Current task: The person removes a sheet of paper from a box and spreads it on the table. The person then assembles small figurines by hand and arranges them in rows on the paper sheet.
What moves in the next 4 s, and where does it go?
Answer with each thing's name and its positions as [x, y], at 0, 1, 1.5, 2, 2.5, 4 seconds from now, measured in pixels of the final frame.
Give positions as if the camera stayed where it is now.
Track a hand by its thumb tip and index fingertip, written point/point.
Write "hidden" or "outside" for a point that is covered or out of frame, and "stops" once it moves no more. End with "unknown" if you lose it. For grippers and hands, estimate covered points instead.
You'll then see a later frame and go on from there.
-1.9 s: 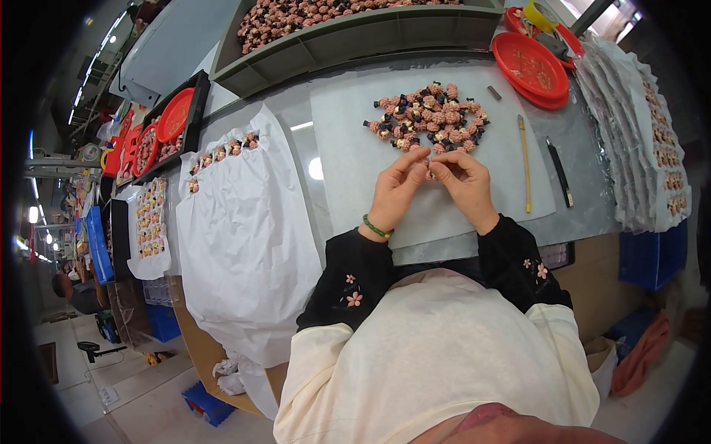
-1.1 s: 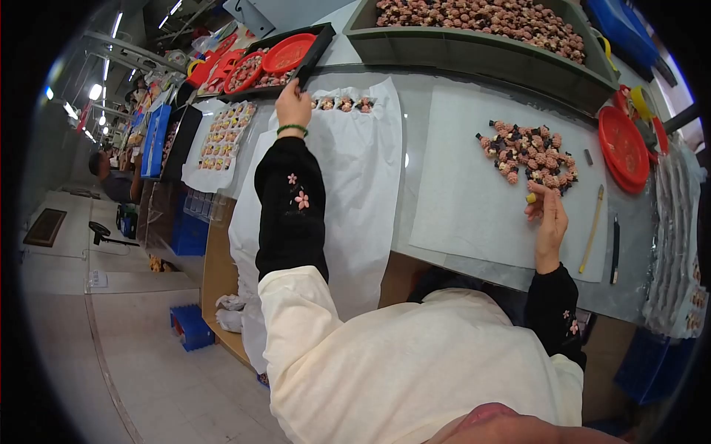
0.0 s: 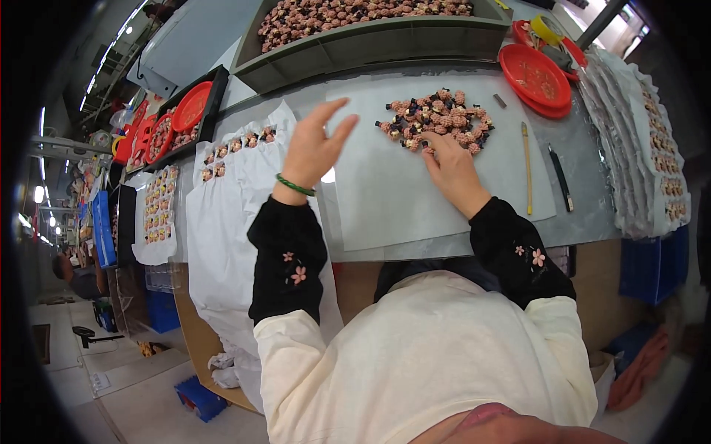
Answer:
pink and black figurine: [428, 147] [424, 154] [407, 158] [410, 160] [413, 158] [221, 171]
left hand: [349, 121]/[340, 106] [412, 150]/[419, 141] [421, 155]/[426, 145] [425, 155]/[428, 150] [425, 158]/[425, 148] [245, 163]/[230, 157]
right hand: [426, 154]/[426, 134] [439, 170]/[439, 153] [440, 158]/[439, 145] [438, 167]/[436, 155] [443, 166]/[443, 151] [456, 153]/[442, 151]

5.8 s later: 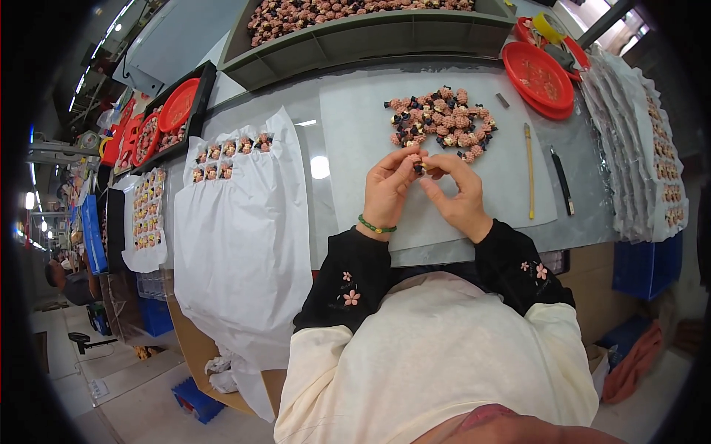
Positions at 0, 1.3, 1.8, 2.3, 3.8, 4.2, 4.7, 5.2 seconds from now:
pink and black figurine: [419, 166] [422, 167] [432, 171] [424, 126] [244, 165] stops
pink and black figurine: hidden hidden hidden hidden [408, 142] [429, 163] stops
left hand: [409, 161]/[415, 146] [424, 171]/[423, 154] [425, 167]/[425, 147] [437, 133]/[427, 101] [343, 137]/[334, 126] [418, 149]/[432, 160] [420, 156]/[434, 161] [425, 163]/[427, 149]
right hand: [428, 176]/[429, 156] [437, 180]/[440, 154] [439, 174]/[440, 165] [469, 151]/[454, 147] [415, 144]/[410, 132] [437, 173]/[442, 150] [439, 175]/[450, 153] [437, 172]/[440, 150]

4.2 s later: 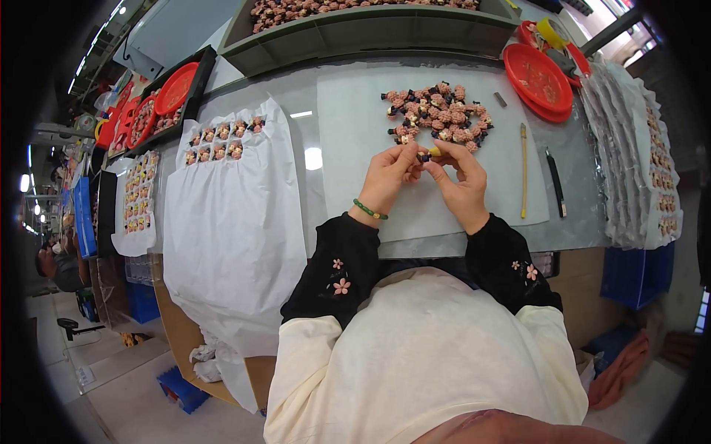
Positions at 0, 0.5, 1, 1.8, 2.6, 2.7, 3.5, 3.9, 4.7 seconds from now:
pink and black figurine: [422, 157] [425, 160] [425, 156] [406, 159] [408, 160] [409, 161] [423, 155] hidden hidden
left hand: [412, 142]/[425, 154] [413, 149]/[428, 155] [418, 156]/[421, 142] [398, 143]/[415, 140] [422, 160]/[425, 148] [422, 160]/[425, 148] [439, 157]/[437, 132] [281, 97]/[267, 94] [280, 133]/[249, 119]
right hand: [430, 166]/[436, 143] [431, 168]/[443, 146] [429, 166]/[434, 144] [434, 116]/[436, 99] [437, 169]/[442, 147] [437, 169]/[442, 148] [452, 154]/[437, 149] [459, 150]/[442, 145] [439, 150]/[437, 133]

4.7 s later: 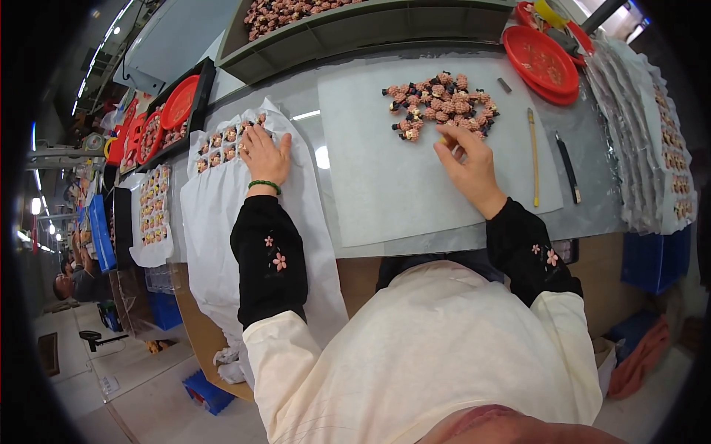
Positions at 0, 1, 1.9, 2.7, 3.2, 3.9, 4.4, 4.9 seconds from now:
yellow-handled brush: [534, 157] [534, 157] [534, 157] [534, 157] [534, 157] [539, 176] [521, 143] [509, 133]
pink and black figurine: hidden [442, 152] [419, 153] [413, 158] [415, 155] hidden hidden hidden
pink and black figurine: hidden hidden [442, 129] [438, 153] [439, 156] [441, 159] [441, 157] [435, 157]
left hand: [286, 137]/[255, 126] [430, 152]/[434, 143] [408, 138]/[422, 132] [431, 154]/[436, 138] [433, 161]/[431, 135] [433, 153]/[445, 141] stops
right hand: [445, 143]/[442, 126] [442, 163]/[444, 142] [448, 135]/[439, 117] [446, 163]/[450, 140] [447, 167]/[448, 144] [537, 140]/[539, 121] [484, 141]/[470, 140] [472, 135]/[469, 136]

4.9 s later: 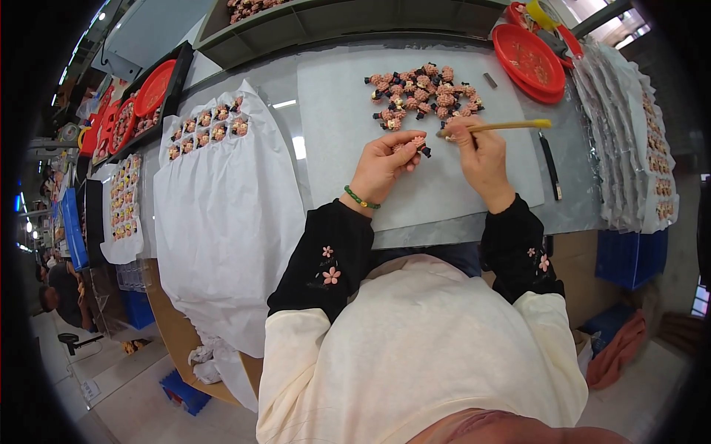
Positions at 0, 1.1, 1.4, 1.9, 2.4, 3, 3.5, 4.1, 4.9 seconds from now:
yellow-handled brush: [495, 127] [516, 153] stops
pink and black figurine: hidden hidden hidden hidden [173, 171] [177, 157] stops
pink and black figurine: [421, 147] [431, 159] [432, 155] [211, 56] [173, 171] [177, 157] stops
left hand: [415, 145]/[425, 135] [411, 138]/[416, 123] [426, 151]/[428, 130] [285, 42]/[274, 15] [179, 171]/[171, 161] [186, 146]/[169, 148] [356, 115]/[360, 95] [402, 142]/[405, 135] [409, 140]/[414, 127]
right hand: [457, 127]/[453, 127] [440, 143]/[435, 138] [429, 144]/[429, 141] [454, 135]/[440, 134] [446, 137]/[434, 140] [437, 148]/[438, 135] [431, 142]/[433, 128] [417, 153]/[417, 143] [424, 159]/[431, 139]

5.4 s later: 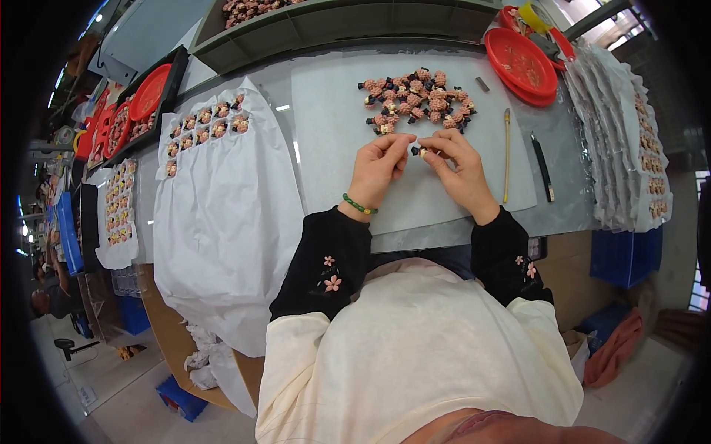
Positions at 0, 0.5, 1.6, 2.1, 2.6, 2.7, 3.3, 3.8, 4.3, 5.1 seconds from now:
pink and black figurine: [404, 150] [397, 150] [410, 156] [414, 152] [416, 150] [415, 149] [149, 87] [181, 162] [183, 159] [189, 158]
pink and black figurine: [421, 151] [419, 145] [422, 153] [419, 152] [421, 149] [421, 148] [152, 82] [181, 162] [183, 159] [189, 158]
pink and black figurine: hidden hidden hidden hidden hidden hidden hidden [384, 126] [383, 127] [413, 149]
left hand: [405, 141]/[414, 141] [416, 148]/[415, 137] [422, 161]/[423, 137] [422, 161]/[420, 136] [422, 159]/[419, 134] [421, 159]/[418, 134] [191, 64]/[182, 52] [198, 153]/[183, 151] [203, 141]/[178, 143] [402, 147]/[406, 135]
right hand: [430, 155]/[427, 141] [427, 157]/[424, 141] [429, 155]/[429, 143] [441, 151]/[446, 148] [434, 158]/[458, 169] [434, 155]/[455, 166] [442, 151]/[446, 127] [434, 153]/[436, 136] [392, 138]/[386, 121] [418, 160]/[421, 142]

